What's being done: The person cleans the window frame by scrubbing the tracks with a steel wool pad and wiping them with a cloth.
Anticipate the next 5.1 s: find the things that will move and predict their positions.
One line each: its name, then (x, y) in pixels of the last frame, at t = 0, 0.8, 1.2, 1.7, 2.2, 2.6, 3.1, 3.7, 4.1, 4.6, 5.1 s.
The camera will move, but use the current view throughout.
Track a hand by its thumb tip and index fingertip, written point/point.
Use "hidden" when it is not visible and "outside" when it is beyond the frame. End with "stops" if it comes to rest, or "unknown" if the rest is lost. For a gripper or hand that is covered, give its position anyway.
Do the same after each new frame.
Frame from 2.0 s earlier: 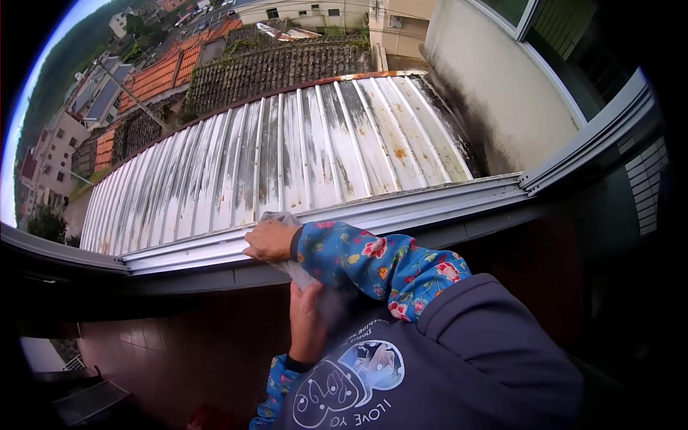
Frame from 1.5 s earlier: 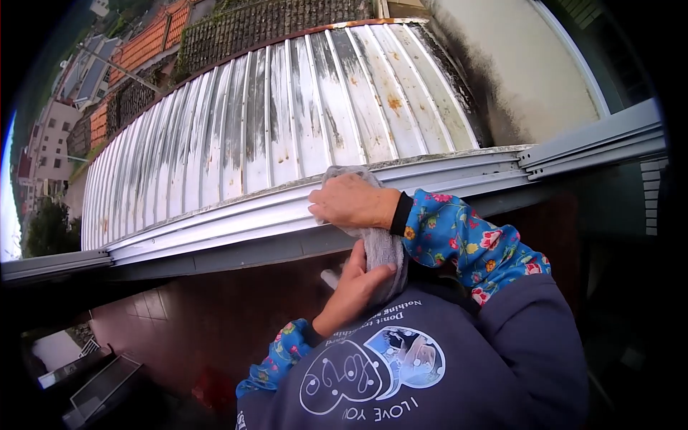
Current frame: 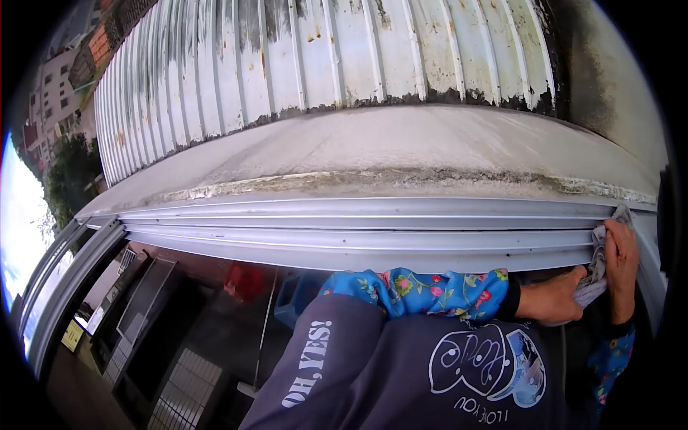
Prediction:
grey cleaning cloth: (597, 263) (596, 269) (594, 291) (582, 312) (558, 319) (545, 302) (548, 381) (497, 424) (360, 295) (432, 309) (269, 279)
left hand: (575, 312)/(583, 277) (576, 317)/(585, 277) (563, 335)/(577, 288) (533, 362)/(557, 320) (514, 362)/(535, 332) (504, 360)/(529, 331) (482, 396)/(524, 351) (456, 401)/(503, 380) (411, 380)/(453, 361) (416, 368)/(454, 352) (321, 358)/(366, 342)
right hand: (613, 236)/(610, 223) (614, 230)/(615, 218) (631, 266)/(633, 258) (628, 315)/(633, 306) (619, 314)/(626, 301) (551, 324)/(551, 325) outside outside (323, 263)/(314, 248) (431, 261)/(429, 248) (205, 229)/(202, 221)

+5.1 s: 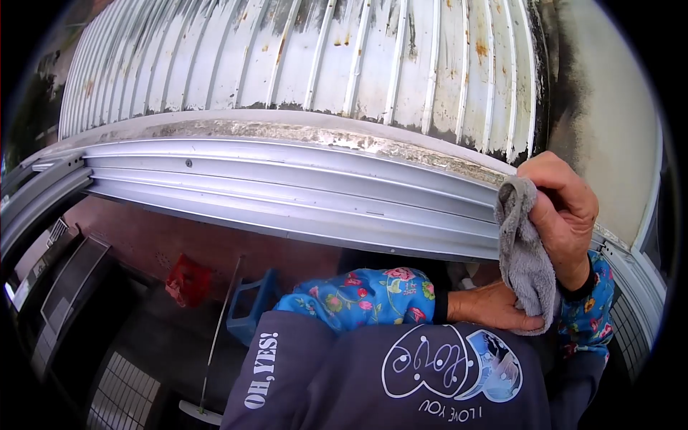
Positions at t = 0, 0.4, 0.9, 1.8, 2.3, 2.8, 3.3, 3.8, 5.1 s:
grey cleaning cloth: (525, 258) (388, 262) (497, 290) (503, 286) (415, 239) (258, 241) (266, 230) (254, 220) (461, 277)
left hand: (536, 328)/(544, 309) (432, 288)/(462, 264) (522, 336)/(526, 327) (502, 313)/(513, 297) (456, 312)/(487, 271) (219, 255)/(262, 203) (220, 236)/(251, 197) (203, 229)/(223, 191) (433, 275)/(471, 254)
right hand: (525, 192)/(519, 181) (288, 199)/(292, 192) (478, 241)/(478, 233) (430, 219)/(429, 210) (333, 155)/(340, 159) (151, 185)/(152, 180) (172, 185)/(170, 188) (156, 185)/(157, 185) (371, 205)/(355, 196)

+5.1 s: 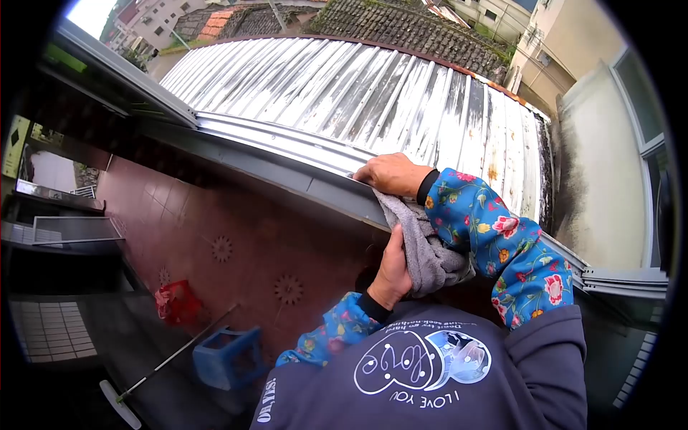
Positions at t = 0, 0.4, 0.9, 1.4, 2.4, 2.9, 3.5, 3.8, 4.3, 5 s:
grey cleaning cloth: (426, 247) (481, 278) (522, 309) (515, 291) (409, 199) (406, 245) (442, 289) (514, 296) (556, 316) (565, 333)
left hand: (399, 220)/(428, 214) (475, 252)/(497, 257) (529, 294)/(533, 299) (520, 291)/(526, 296) (442, 257)/(458, 255) (392, 255)/(399, 268) (430, 282)/(438, 287) (510, 306)/(514, 313) (558, 313)/(558, 314) (569, 327)/(568, 327)
right hand: (366, 180)/(358, 178) (437, 212)/(428, 208) (516, 250)/(507, 247) (524, 264)/(531, 245) (419, 189)/(412, 169) (369, 198)/(373, 184) (428, 217)/(430, 220) (516, 255)/(508, 248) (571, 287)/(564, 278) (583, 298)/(581, 297)

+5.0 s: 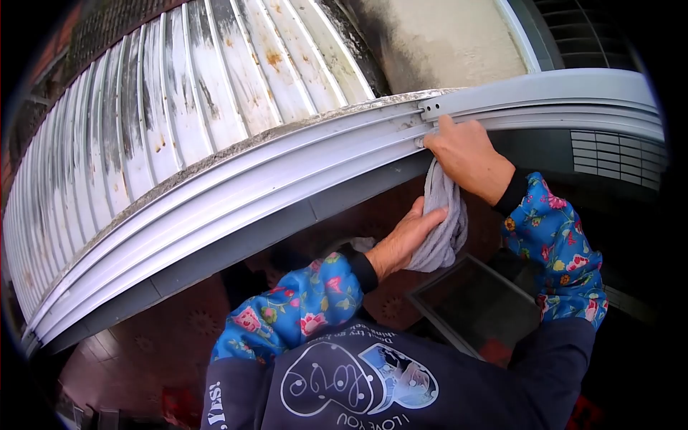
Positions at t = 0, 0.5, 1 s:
grey cleaning cloth: (443, 215) (431, 237) (390, 305)
left hand: (444, 207)/(445, 195) (437, 231)/(436, 225) (385, 319)/(384, 306)
right hand: (441, 148)/(438, 148) (458, 164)/(458, 161) (423, 287)/(429, 270)

